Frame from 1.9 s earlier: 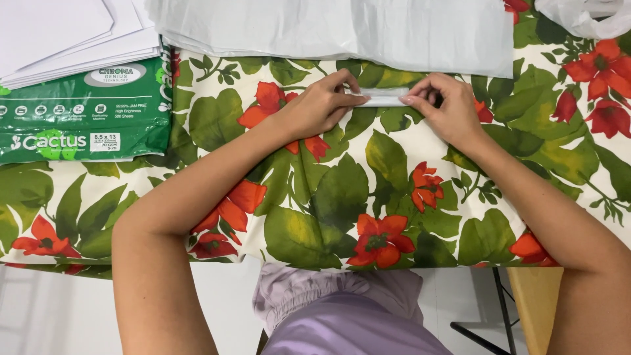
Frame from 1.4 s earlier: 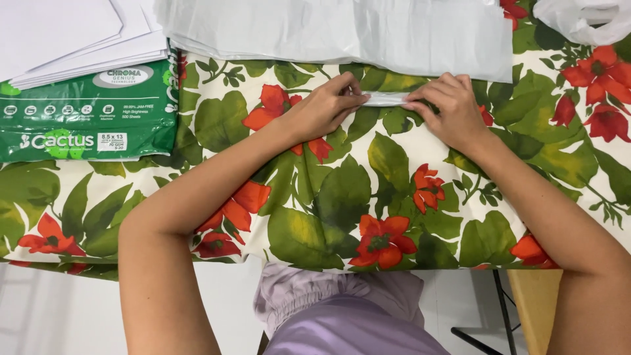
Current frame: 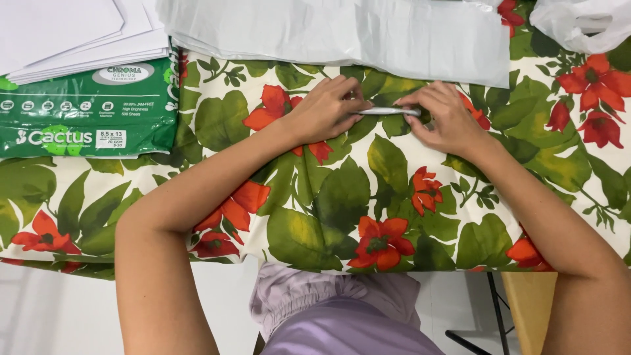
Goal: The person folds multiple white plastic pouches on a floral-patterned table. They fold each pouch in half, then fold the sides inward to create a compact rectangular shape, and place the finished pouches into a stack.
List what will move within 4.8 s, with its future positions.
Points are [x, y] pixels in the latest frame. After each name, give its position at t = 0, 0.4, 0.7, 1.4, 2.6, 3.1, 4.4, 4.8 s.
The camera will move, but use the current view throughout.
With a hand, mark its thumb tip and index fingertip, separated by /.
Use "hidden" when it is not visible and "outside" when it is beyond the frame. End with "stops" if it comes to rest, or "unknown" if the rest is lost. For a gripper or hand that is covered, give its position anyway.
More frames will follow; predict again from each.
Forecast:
rolled white plastic pouch: [386, 111] [395, 117] [401, 119] [405, 121] [405, 121] [407, 117] [396, 136] [400, 132]
left hand: [358, 117]/[366, 108] [364, 118]/[368, 114] [372, 123]/[375, 119] [375, 138]/[384, 131] [378, 142]/[388, 131] [384, 132]/[390, 115] [390, 146]/[397, 136] [387, 140]/[392, 129]
right hand: [407, 117]/[402, 105] [414, 123]/[407, 111] [409, 131]/[406, 112] [434, 122]/[430, 100] [435, 112]/[432, 101] [434, 112]/[435, 96] [406, 138]/[405, 129] [412, 138]/[412, 128]

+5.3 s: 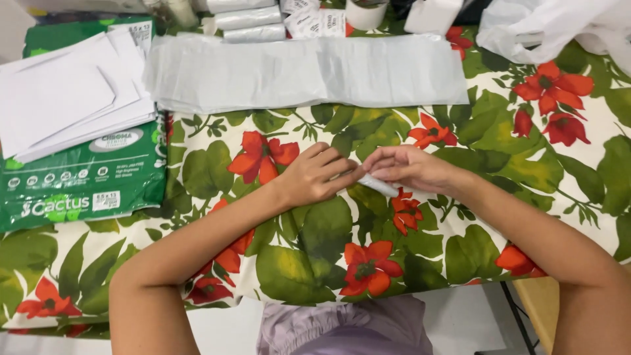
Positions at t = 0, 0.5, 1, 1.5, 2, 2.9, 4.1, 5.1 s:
rolled white plastic pouch: [373, 181] [378, 196] [390, 165] [491, 49] [510, 44] [497, 50] [428, 147] [383, 252]
long white plastic pouch: [308, 71] [308, 71] [308, 71] [308, 71] [308, 71] [307, 71] [308, 90] [294, 123]
left hand: [357, 174]/[357, 173] [368, 185]/[368, 184] [361, 175]/[370, 152] [412, 114]/[409, 73] [425, 104]/[421, 91] [422, 108]/[427, 100] [275, 127]/[289, 150] [265, 81]/[269, 71]
right hand: [378, 171]/[366, 171] [377, 194]/[369, 192] [399, 170]/[393, 163] [492, 53]/[498, 49] [508, 43]/[516, 41] [498, 53]/[505, 49] [434, 149]/[427, 144] [392, 248]/[387, 249]

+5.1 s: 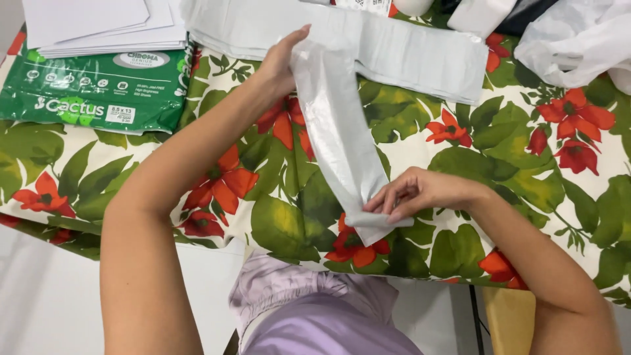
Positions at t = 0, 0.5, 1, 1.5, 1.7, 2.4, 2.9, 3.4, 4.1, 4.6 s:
rolled white plastic pouch: [383, 221] [373, 192] [377, 157] [386, 151] [376, 130] [359, 130] stops
long white plastic pouch: [323, 84] [363, 56] [366, 47] [368, 41] [368, 59] [361, 77] [364, 76] [365, 61] [366, 62] [363, 68]
right hand: [393, 219]/[387, 218] [383, 194]/[378, 190] [390, 166]/[385, 159] [395, 156]/[394, 152] [399, 138]/[398, 130] [369, 130]/[365, 124] stops

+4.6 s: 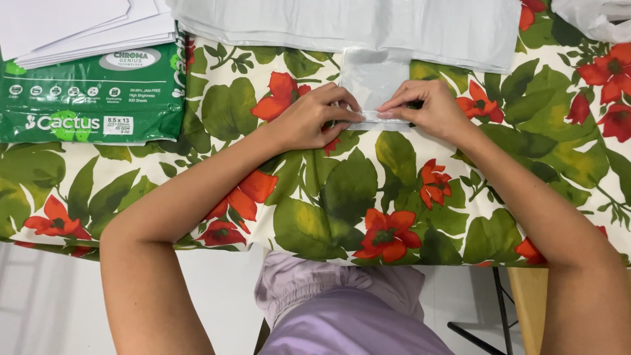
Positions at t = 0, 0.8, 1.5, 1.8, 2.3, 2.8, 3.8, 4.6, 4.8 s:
left hand: [346, 124]/[358, 120] [345, 123]/[358, 121] [352, 121]/[358, 119] [346, 114]/[357, 111] [338, 114]/[357, 114] [356, 126]/[359, 112] [347, 116]/[361, 113] [349, 115]/[365, 105] [350, 114]/[361, 107]
right hand: [383, 116]/[380, 108] [388, 140]/[386, 119] [391, 121]/[387, 120] [392, 116]/[386, 117] [390, 110]/[387, 107] [390, 119]/[391, 114] [395, 115]/[396, 109] [401, 115]/[399, 106] [402, 116]/[401, 113]

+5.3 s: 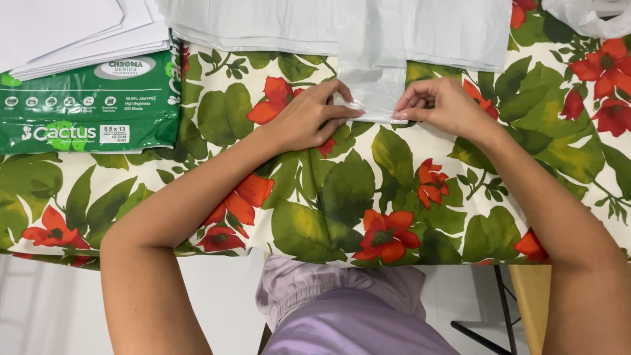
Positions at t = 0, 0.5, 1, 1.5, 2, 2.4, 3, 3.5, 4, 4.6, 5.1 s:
long white plastic pouch: [372, 53] [368, 53] [367, 54] [368, 52] [366, 50] [365, 53] [364, 54] [363, 56] [361, 59] stops
right hand: [398, 121]/[398, 112] [393, 122]/[394, 112] [397, 117]/[399, 114] [391, 126]/[392, 117] [398, 116]/[397, 106] [396, 107]/[400, 101] [394, 104]/[393, 100] [394, 110]/[395, 104] [395, 107]/[396, 105] [407, 126]/[400, 99] [400, 128]/[392, 110]

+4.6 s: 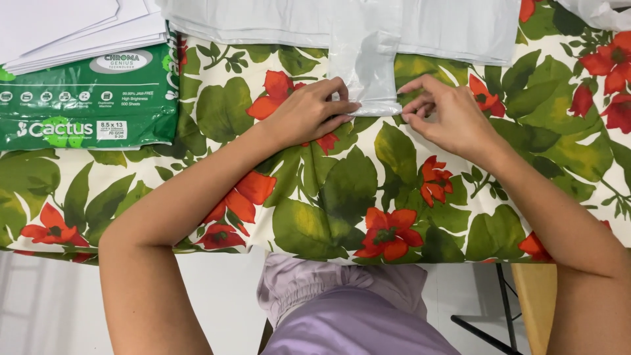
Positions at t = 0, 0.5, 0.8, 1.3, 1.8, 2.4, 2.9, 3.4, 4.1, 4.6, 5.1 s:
long white plastic pouch: [364, 55] [364, 56] [364, 56] [367, 56] [369, 56] [372, 55] [375, 51] [380, 44] [376, 51] [372, 53] [371, 57]
left hand: [349, 116]/[352, 109] [350, 117]/[352, 110] [342, 121]/[352, 110] [340, 112]/[344, 109] [340, 122]/[350, 109] [336, 108]/[352, 108] [343, 108]/[354, 101] [344, 114]/[356, 108] [350, 118]/[357, 116] [348, 115]/[361, 109] [345, 114]/[357, 111]
right hand: [411, 122]/[404, 94] [403, 125]/[396, 106] [393, 115]/[393, 112] [394, 111]/[394, 109] [389, 112]/[394, 107] [398, 98]/[400, 94] [394, 106]/[397, 97] [391, 123]/[396, 113] [404, 119]/[406, 115] [396, 119]/[398, 109] [398, 117]/[399, 109]

